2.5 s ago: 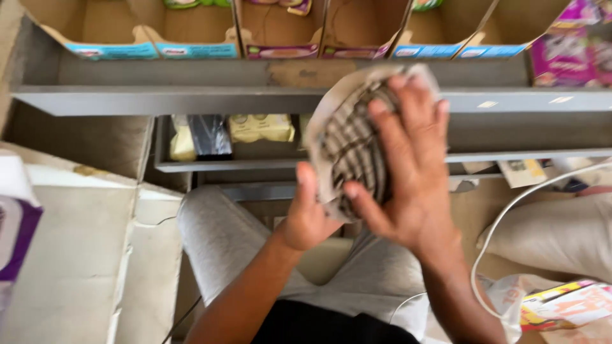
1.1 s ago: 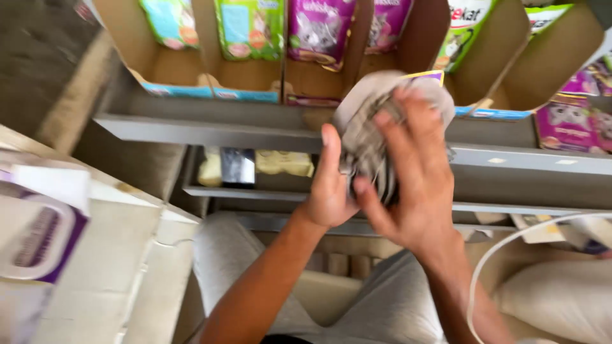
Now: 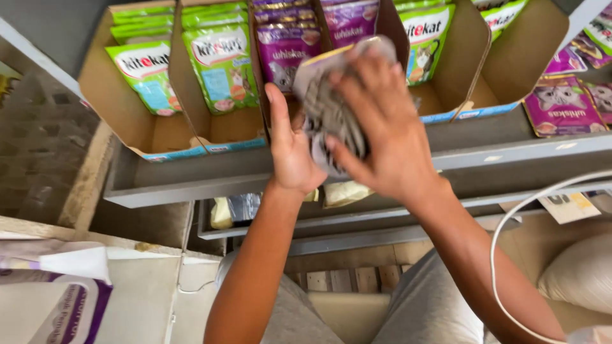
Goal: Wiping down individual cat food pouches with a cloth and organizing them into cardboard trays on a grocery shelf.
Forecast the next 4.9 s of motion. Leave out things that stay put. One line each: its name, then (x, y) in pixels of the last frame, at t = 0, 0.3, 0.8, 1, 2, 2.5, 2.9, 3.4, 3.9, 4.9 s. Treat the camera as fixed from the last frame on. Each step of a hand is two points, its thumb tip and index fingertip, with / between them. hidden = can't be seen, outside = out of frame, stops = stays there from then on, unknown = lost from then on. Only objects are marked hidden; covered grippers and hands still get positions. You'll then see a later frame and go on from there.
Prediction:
striped cloth: (342, 110) (333, 111) (325, 125) (333, 106) (335, 129) (344, 123) (342, 138) (360, 160) (364, 164) (370, 167)
purple Whiskas pouch: (346, 91) (337, 95) (333, 91) (334, 93) (342, 103) (345, 107) (341, 100) (338, 106) (325, 108) (320, 111)
left hand: (269, 97)/(333, 78) (263, 93)/(331, 85) (254, 95)/(316, 81) (259, 104)/(337, 91) (266, 101)/(335, 99) (269, 106)/(340, 95) (275, 99)/(353, 100) (302, 86)/(358, 71) (279, 91)/(340, 69) (276, 92)/(334, 72)
right hand: (328, 138)/(335, 76) (325, 138)/(326, 85) (306, 165)/(299, 113) (319, 136)/(324, 78) (326, 171)/(312, 120) (322, 162)/(319, 105) (339, 173)/(324, 124) (335, 209)/(323, 166) (349, 195)/(342, 146) (346, 193)/(341, 149)

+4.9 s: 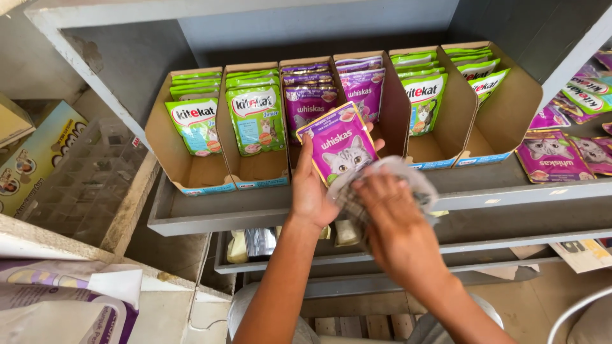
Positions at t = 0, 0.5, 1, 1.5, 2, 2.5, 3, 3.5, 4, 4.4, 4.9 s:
striped cloth: (384, 199) (367, 210) (388, 195) (356, 178) (361, 165) (368, 158) (357, 171) (361, 160) (364, 160) (356, 172) (368, 158)
purple Whiskas pouch: (341, 150) (342, 151) (341, 151) (366, 152) (364, 151) (368, 156) (360, 152) (364, 154) (361, 153) (358, 152) (367, 155)
left hand: (305, 134)/(353, 119) (306, 134)/(353, 119) (307, 135)/(355, 119) (301, 136)/(362, 150) (298, 137)/(352, 138) (296, 142)/(371, 142) (296, 139)/(359, 139) (297, 138)/(364, 135) (296, 140)/(361, 133) (294, 137)/(351, 141) (297, 138)/(363, 134)
right hand: (363, 222)/(359, 182) (357, 242)/(339, 200) (370, 222)/(359, 184) (345, 211)/(334, 170) (340, 189)/(346, 146) (359, 170)/(362, 131) (333, 203)/(330, 163) (346, 185)/(352, 143) (351, 167)/(357, 125) (337, 197)/(337, 155) (354, 172)/(360, 131)

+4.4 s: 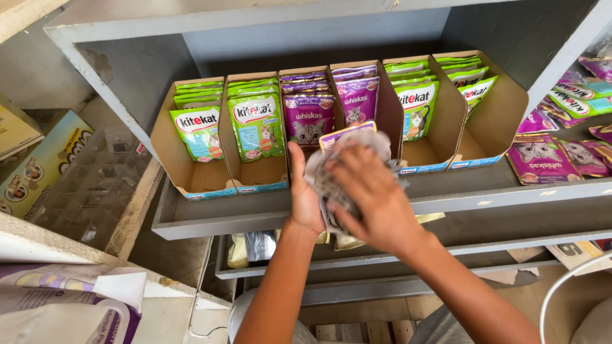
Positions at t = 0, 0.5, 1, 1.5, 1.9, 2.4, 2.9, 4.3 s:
striped cloth: (349, 180) (360, 166) (407, 162) (393, 150) (386, 157) (404, 175) (438, 189) (404, 163)
purple Whiskas pouch: (352, 161) (360, 164) (406, 153) (388, 144) (384, 142) (398, 149) (394, 164) (398, 161)
left hand: (289, 146)/(344, 150) (292, 148)/(356, 144) (371, 131)/(402, 133) (343, 126)/(395, 119) (346, 125)/(393, 132) (366, 135)/(408, 116) (381, 152)/(401, 150) (351, 137)/(410, 145)
right hand: (332, 204)/(331, 164) (347, 180)/(353, 140) (367, 186)/(377, 149) (374, 168)/(383, 132) (355, 183)/(362, 149) (394, 181)/(415, 140) (422, 178)/(429, 173) (387, 168)/(403, 133)

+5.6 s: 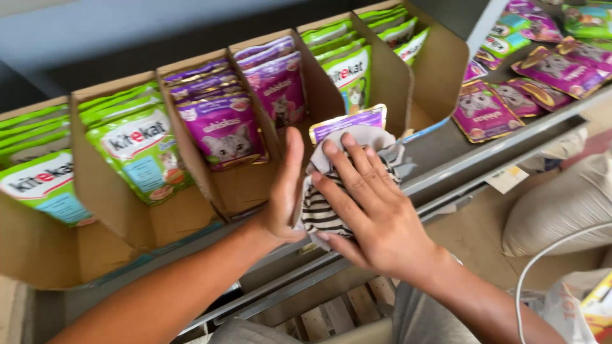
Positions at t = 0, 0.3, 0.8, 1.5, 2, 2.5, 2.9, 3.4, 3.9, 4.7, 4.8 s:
striped cloth: (346, 186) (343, 179) (346, 193) (368, 181) (402, 152) (398, 157) (395, 153) (398, 150) (462, 123) (326, 153) (315, 162)
purple Whiskas pouch: (352, 155) (351, 154) (328, 140) (311, 134) (359, 120) (346, 131) (343, 131) (352, 131) (313, 129) (314, 162) (314, 161)
left hand: (291, 134)/(362, 139) (291, 134)/(362, 142) (261, 129)/(350, 111) (280, 121)/(343, 94) (238, 318)/(239, 301) (229, 289)/(204, 280) (288, 308)/(290, 295) (339, 151)/(309, 87) (283, 131)/(298, 107) (225, 169)/(314, 122) (225, 167)/(294, 124)
right hand: (315, 231)/(316, 174) (316, 222)/(312, 164) (323, 228)/(327, 168) (367, 181)/(373, 134) (386, 142)/(385, 134) (378, 146)/(382, 147) (380, 143)/(383, 147) (383, 140)/(376, 130) (462, 114)/(534, 68) (313, 184)/(303, 130) (305, 199)/(300, 134)

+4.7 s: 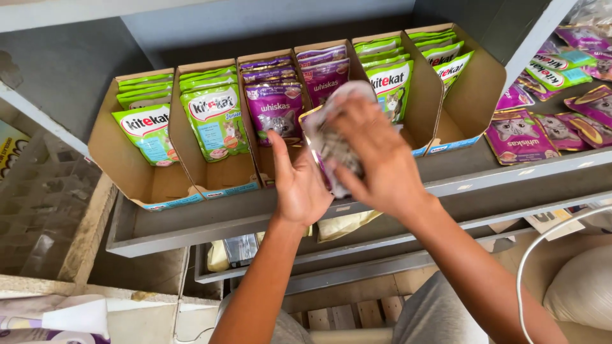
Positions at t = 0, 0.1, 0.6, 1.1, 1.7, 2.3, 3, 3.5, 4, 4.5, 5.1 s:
striped cloth: (346, 139) (337, 145) (360, 148) (356, 179) (356, 186) (353, 196) (381, 169) (336, 167) (330, 170) (338, 156) (345, 154)
purple Whiskas pouch: (337, 145) (337, 145) (331, 139) (314, 131) (314, 134) (311, 135) (325, 142) (337, 137) (340, 139) (332, 145) (340, 150)
left hand: (269, 137)/(342, 114) (270, 136)/(327, 113) (271, 134)/(338, 115) (300, 137)/(325, 118) (291, 134)/(322, 113) (287, 132)/(324, 111) (283, 134)/(333, 113) (264, 143)/(338, 126) (272, 141)/(333, 145) (263, 142)/(336, 128) (269, 140)/(344, 134)
right hand: (332, 162)/(331, 116) (325, 174)/(328, 118) (347, 169)/(347, 125) (351, 205)/(341, 161) (348, 214)/(339, 171) (345, 225)/(331, 183) (377, 188)/(383, 144) (337, 196)/(328, 139) (313, 203)/(310, 151) (323, 164)/(334, 117) (326, 165)/(334, 121)

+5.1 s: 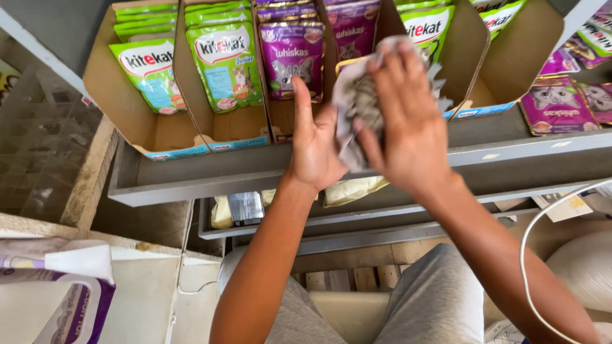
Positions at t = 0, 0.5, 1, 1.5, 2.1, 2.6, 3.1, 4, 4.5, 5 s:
striped cloth: (381, 105) (379, 106) (375, 116) (385, 106) (383, 137) (381, 123) (422, 90) (414, 105) (416, 103) (419, 98)
purple Whiskas pouch: (375, 100) (384, 99) (380, 100) (384, 103) (371, 92) (378, 97) (379, 101) (364, 96) (282, 18) (292, 63)
left hand: (292, 84)/(383, 81) (304, 81)/(385, 67) (296, 82)/(381, 84) (307, 82)/(385, 74) (281, 82)/(370, 69) (293, 84)/(367, 92) (343, 98)/(382, 85) (356, 102)/(353, 57) (282, 21)/outside (286, 69)/(285, 23)
right hand: (356, 118)/(374, 63) (362, 131)/(366, 70) (349, 147)/(357, 87) (362, 124)/(375, 66) (353, 178)/(343, 132) (352, 165)/(355, 119) (413, 74)/(406, 71) (416, 84)/(408, 70) (414, 81)/(407, 70) (418, 80)/(413, 74)

